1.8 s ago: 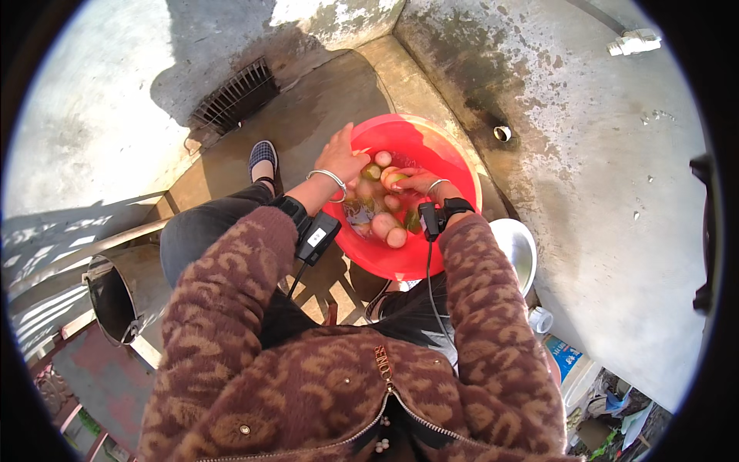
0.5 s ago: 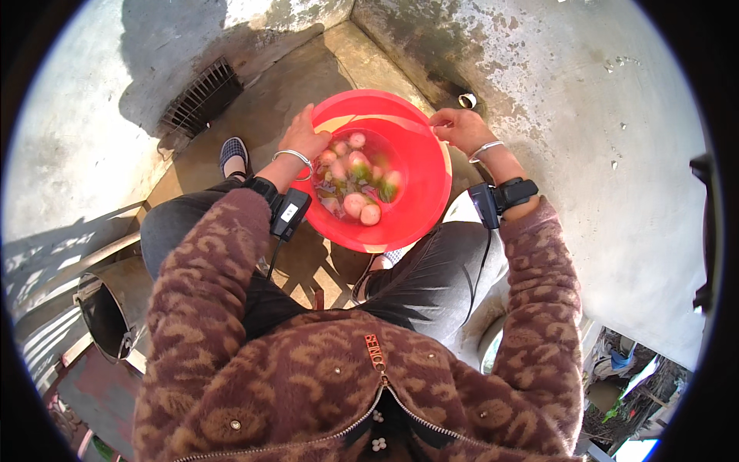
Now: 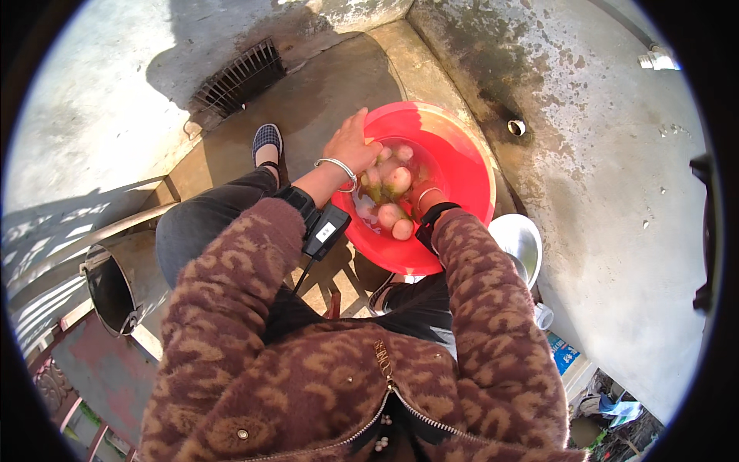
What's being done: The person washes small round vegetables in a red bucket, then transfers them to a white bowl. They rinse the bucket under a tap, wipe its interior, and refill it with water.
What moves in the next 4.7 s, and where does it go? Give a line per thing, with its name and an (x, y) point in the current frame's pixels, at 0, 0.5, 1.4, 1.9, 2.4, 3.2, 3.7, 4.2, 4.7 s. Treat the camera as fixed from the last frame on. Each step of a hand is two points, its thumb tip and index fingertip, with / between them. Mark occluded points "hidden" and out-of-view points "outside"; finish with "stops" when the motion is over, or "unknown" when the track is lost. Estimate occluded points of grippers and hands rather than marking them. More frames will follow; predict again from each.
red plastic basin: (411, 188) (411, 188) (395, 177) (394, 172) (415, 187) stops
left hand: (376, 145)/(359, 108) (375, 144)/(361, 108) (350, 128)/(343, 94) (347, 125)/(345, 95) (362, 138)/(361, 106) (366, 143)/(362, 111) (367, 144)/(363, 112) (368, 143)/(364, 112) (365, 137)/(363, 106)
right hand: (411, 204)/(399, 188) (402, 219)/(392, 197) (484, 269)/(498, 266) (554, 240)/(557, 234) (376, 213)/(383, 192) (379, 218)/(377, 195) (373, 206)/(356, 203) (365, 195)/(359, 184) (436, 158)/(419, 160)

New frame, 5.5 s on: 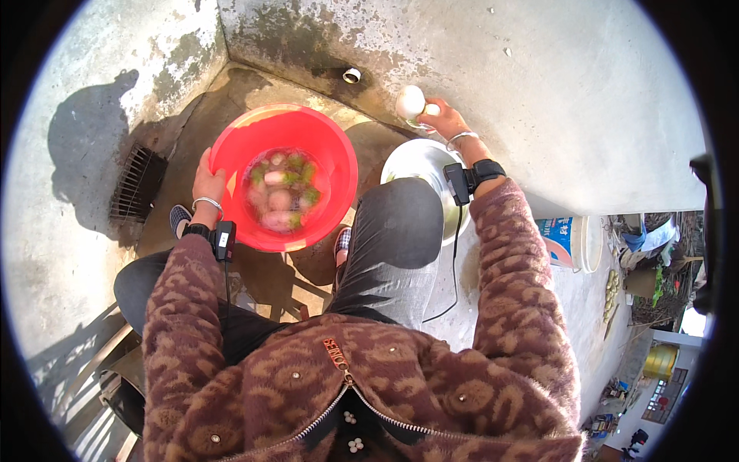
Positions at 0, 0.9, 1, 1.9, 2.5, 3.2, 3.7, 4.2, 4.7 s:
handful of green-white radishes: (413, 105) hidden hidden (463, 187) (463, 187) (463, 187) hidden hidden hidden
left hand: (219, 169)/(208, 148) (211, 171)/(197, 151) (208, 171)/(188, 155) (322, 158)/(354, 133) (359, 171)/(388, 140) (356, 167)/(386, 141) (239, 149)/(240, 121) (212, 182)/(213, 162) (223, 177)/(226, 160)
right hand: (417, 118)/(426, 101) (552, 83)/(527, 41) (545, 74)/(521, 29) (375, 73)/(362, 77) (372, 59)/(347, 57) (367, 60)/(341, 57) (292, 143)/(293, 141) (267, 173)/(267, 167) (267, 220)/(258, 201)

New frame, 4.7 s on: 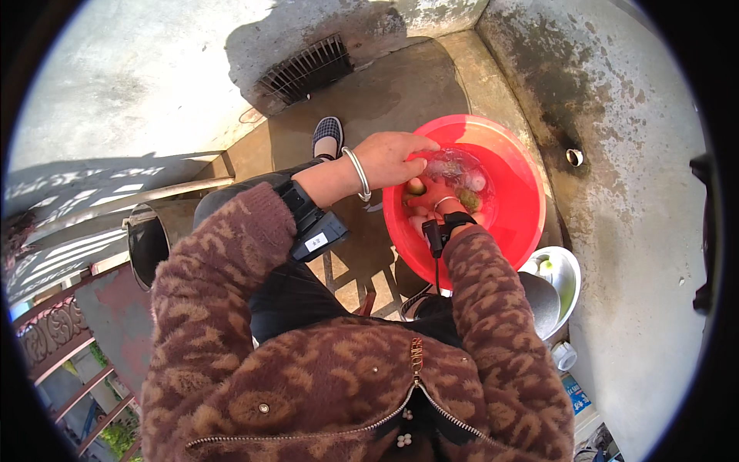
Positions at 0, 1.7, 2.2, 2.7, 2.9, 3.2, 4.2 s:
green-white radish: hidden (533, 226) (555, 296) hidden hidden hidden hidden
left hand: (421, 163)/(434, 146) (461, 156)/(472, 146) (442, 143)/(454, 130) (427, 157)/(437, 134) (417, 167)/(430, 143) (411, 178)/(429, 156) (432, 146)/(446, 123)
right hand: (408, 203)/(412, 178) (522, 204)/(512, 183) (561, 286)/(561, 282) (464, 179)/(467, 173) (440, 175)/(444, 170) (418, 186)/(427, 178) (476, 171)/(490, 157)

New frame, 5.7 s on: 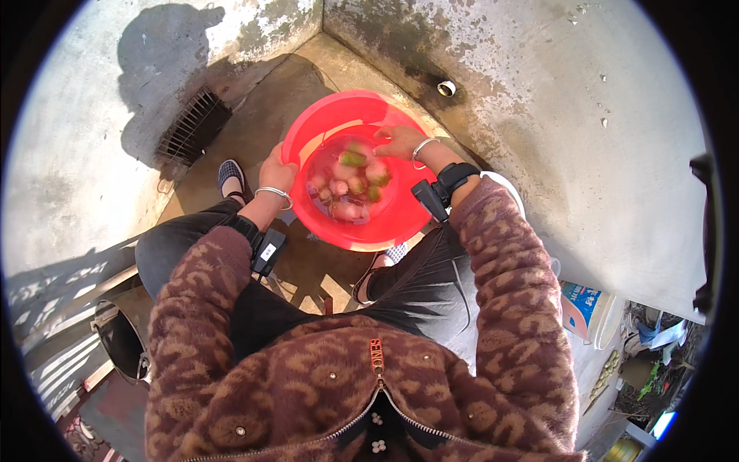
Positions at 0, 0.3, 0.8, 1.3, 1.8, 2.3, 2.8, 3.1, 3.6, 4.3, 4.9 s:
red plastic basin: (360, 170) (379, 175) (395, 171) (401, 172) (402, 175) (399, 174) (361, 170) (358, 169) (370, 170) stops
pair of green-white radishes: hidden hidden hidden hidden hidden (373, 208) (476, 144) (493, 213) hidden hidden hidden
left hand: (292, 163)/(289, 142) (312, 164)/(303, 134) (337, 149)/(331, 116) (343, 150)/(337, 116) (345, 152)/(338, 118) (342, 150)/(332, 122) (299, 138)/(299, 108) (298, 131)/(301, 102) (316, 131)/(316, 100) (325, 139)/(326, 105) (324, 138)/(324, 106)
right hand: (376, 151)/(379, 132) (365, 160)/(373, 149) (343, 160)/(344, 153) (336, 176)/(333, 169) (371, 217)/(367, 201) (368, 214)/(358, 197) (483, 150)/(471, 122) (495, 203)/(498, 200) (495, 131)/(493, 122) (328, 162)/(326, 163) (323, 174)/(317, 178)

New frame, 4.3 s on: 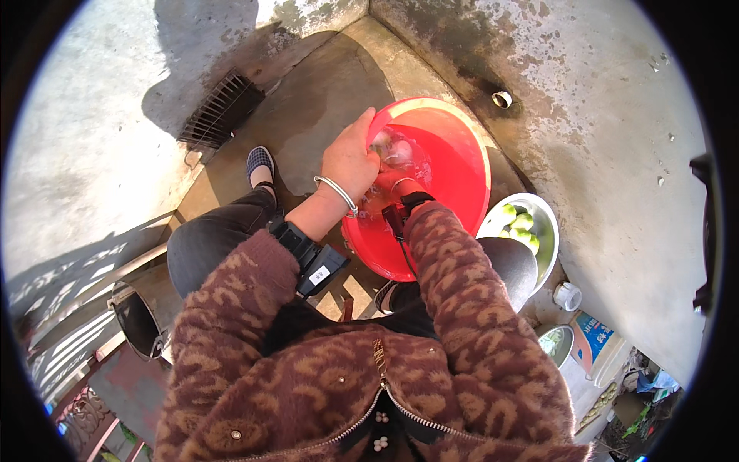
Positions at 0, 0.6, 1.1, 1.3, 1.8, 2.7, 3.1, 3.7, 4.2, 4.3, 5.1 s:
green-white radish: hidden hidden hidden hidden hidden hidden hidden (411, 186) (455, 166) (502, 167) hidden
left hand: (365, 150)/(370, 110) (364, 149)/(367, 111) (370, 149)/(371, 111) (373, 145)/(374, 108) (372, 137)/(373, 98) (377, 143)/(377, 108) (378, 146)/(378, 109) (383, 144)/(385, 104) (394, 144)/(384, 102) (391, 143)/(382, 103) (381, 147)/(385, 109)
right hand: (366, 162)/(363, 161) (359, 175)/(353, 176) (355, 184)/(349, 187) (362, 173)/(361, 175) (486, 187)/(493, 159) (395, 172)/(397, 155) (376, 160)/(371, 161) (416, 196)/(406, 168) (455, 189)/(454, 145) (497, 190)/(504, 150) (408, 174)/(408, 164)

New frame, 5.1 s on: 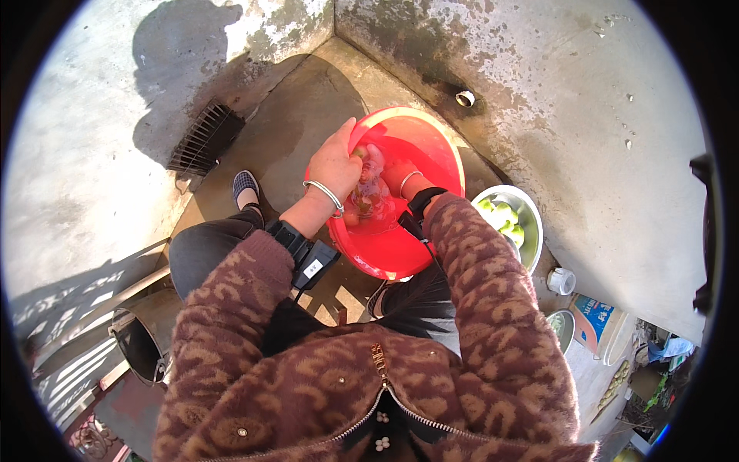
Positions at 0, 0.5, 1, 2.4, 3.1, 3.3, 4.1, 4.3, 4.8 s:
handful of small green radishes: hidden hidden hidden hidden hidden hidden (367, 241) (369, 239) (497, 179)
right hand: (384, 182)/(383, 172) (349, 176)/(346, 170) (393, 189)/(386, 175) (460, 144)/(452, 131) (339, 183)/(340, 168) (331, 192)/(330, 178) (350, 236)/(342, 228) (347, 231)/(343, 223) (490, 185)/(492, 175)

